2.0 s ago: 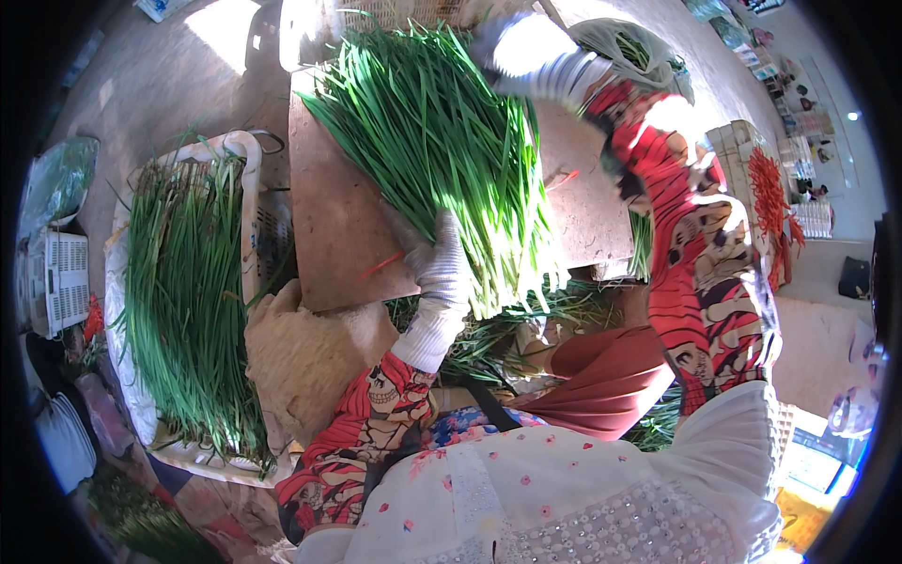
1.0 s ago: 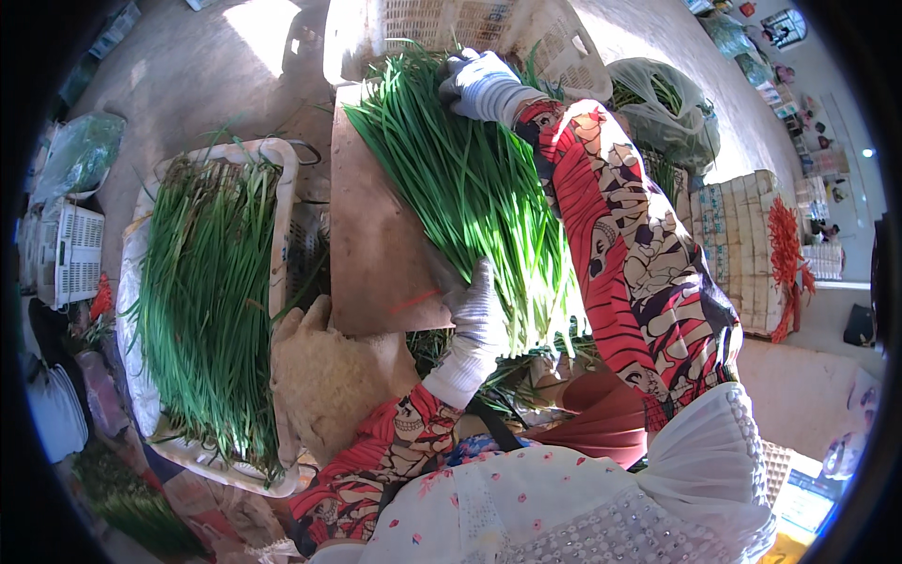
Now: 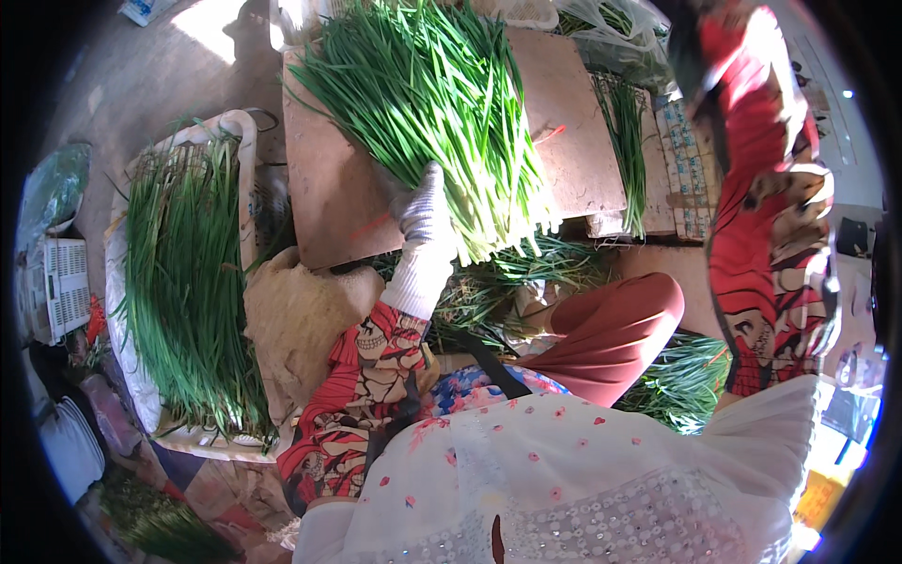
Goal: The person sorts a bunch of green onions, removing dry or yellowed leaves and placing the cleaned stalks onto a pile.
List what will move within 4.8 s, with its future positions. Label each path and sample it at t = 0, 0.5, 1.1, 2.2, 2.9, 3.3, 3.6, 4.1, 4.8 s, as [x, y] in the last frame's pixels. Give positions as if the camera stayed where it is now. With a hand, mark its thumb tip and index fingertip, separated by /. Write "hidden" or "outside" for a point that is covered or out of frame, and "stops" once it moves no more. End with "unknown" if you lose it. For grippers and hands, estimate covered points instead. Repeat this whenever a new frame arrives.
bunch of green onions: [437, 124] [420, 111] [410, 112] [427, 115] [423, 121] [406, 116] [410, 110] [420, 124] [417, 115]
left hand: [432, 164]/[392, 151] [436, 156]/[375, 145] [401, 158]/[365, 151] [416, 156]/[392, 147] [395, 157]/[394, 160] [408, 162]/[410, 158] [407, 165]/[415, 160] [401, 161]/[409, 156] [404, 159]/[412, 149]
right hand: [476, 5]/outside [460, 134]/[466, 90] [432, 122]/[443, 105] outside [469, 231]/[477, 218] [433, 188]/[441, 174] [388, 111]/[417, 112] [462, 56]/[482, 59] [434, 168]/[434, 168]

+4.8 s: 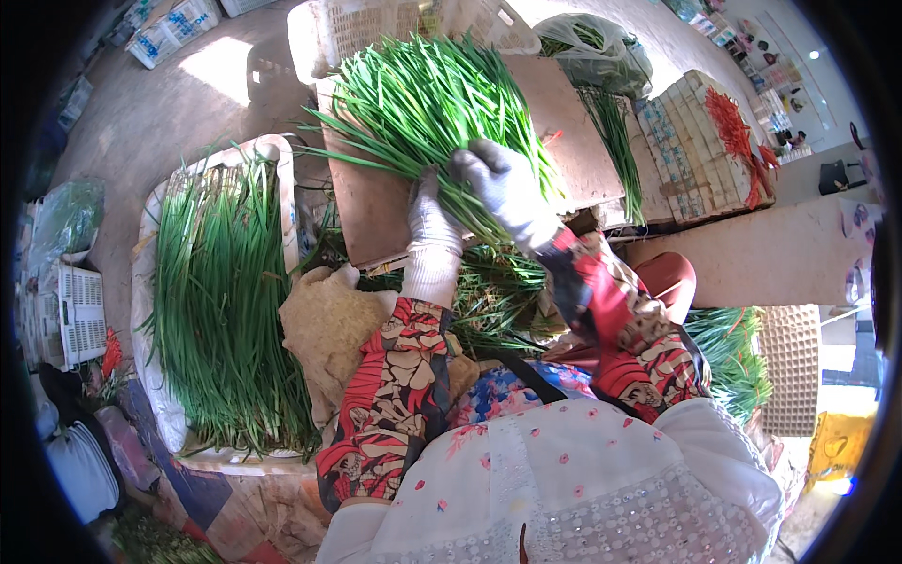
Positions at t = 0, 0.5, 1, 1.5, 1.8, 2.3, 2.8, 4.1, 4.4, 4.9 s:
bunch of green onions: [444, 124] [447, 132] [453, 124] [442, 126] [447, 126] [441, 130] [443, 126] [471, 126] [446, 132] [461, 124]
left hand: [433, 166]/[439, 159] [434, 169]/[432, 162] [437, 161]/[433, 165] [441, 164]/[423, 167] [445, 170]/[420, 164] [434, 171]/[413, 167] [471, 172]/[435, 165] [454, 139]/[420, 140] [449, 138]/[420, 143] [438, 134]/[414, 145]
right hand: [466, 160]/[464, 163] [511, 232]/[521, 205] [466, 212]/[469, 199] [483, 178]/[484, 170] [472, 186]/[473, 174] [467, 173]/[473, 167] [485, 175]/[486, 169] [493, 189]/[503, 182] [498, 342]/[490, 332] [442, 249]/[428, 208]

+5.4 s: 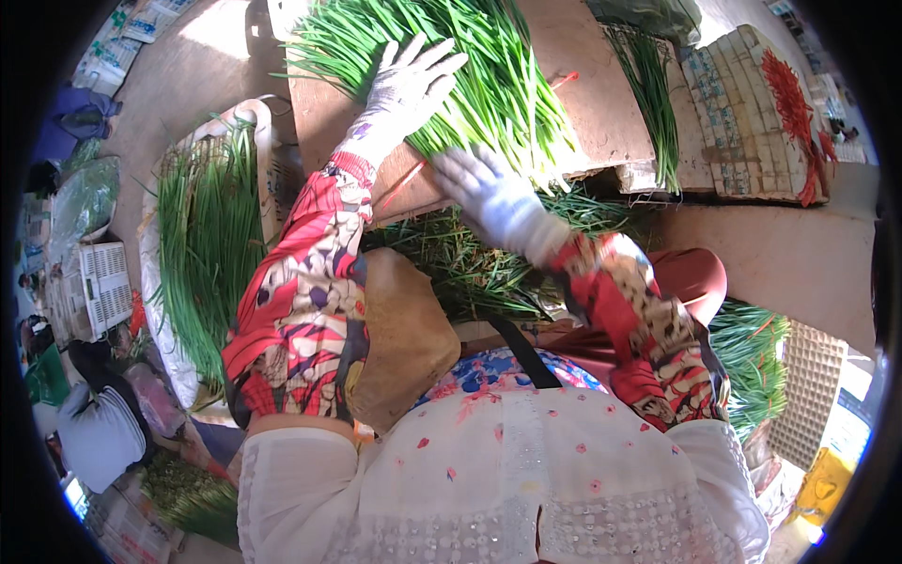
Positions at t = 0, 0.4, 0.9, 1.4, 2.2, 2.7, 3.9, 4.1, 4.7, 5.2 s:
bunch of green onions: [454, 73] [443, 64] [464, 69] [453, 79] [451, 75] [446, 83] [434, 82] [449, 77] [449, 72] [443, 78]
right hand: [461, 220]/[434, 181] [451, 240]/[444, 196] [446, 237]/[435, 185] [468, 250]/[462, 197] [468, 202]/[451, 166] [493, 266]/[512, 258] [536, 292]/[530, 273] [496, 220]/[492, 195] [512, 154]/[520, 151] [470, 121]/[482, 128]

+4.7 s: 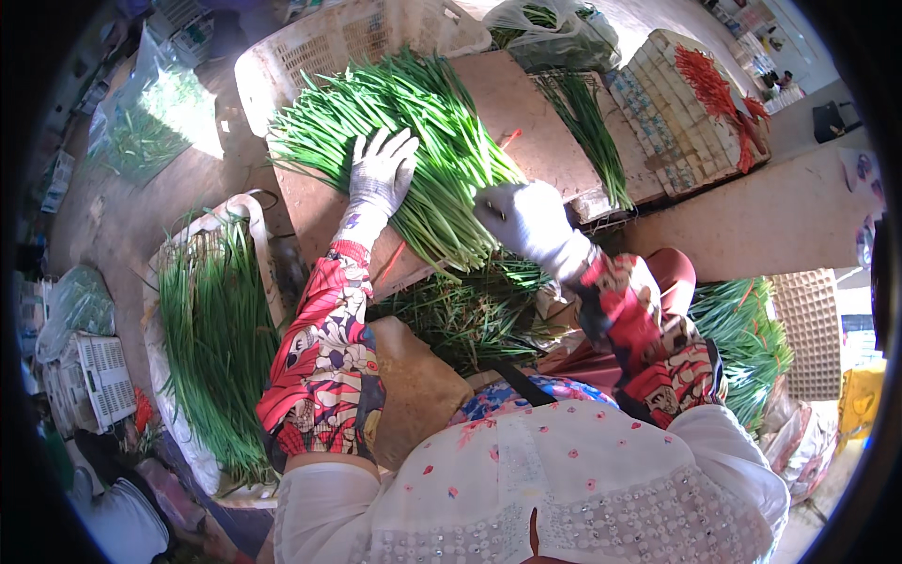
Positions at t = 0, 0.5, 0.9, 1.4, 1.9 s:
right hand: [479, 215]/[485, 211] [440, 195]/[451, 198] [492, 289]/[470, 273] [469, 265]/[478, 260] [501, 310]/[507, 304]

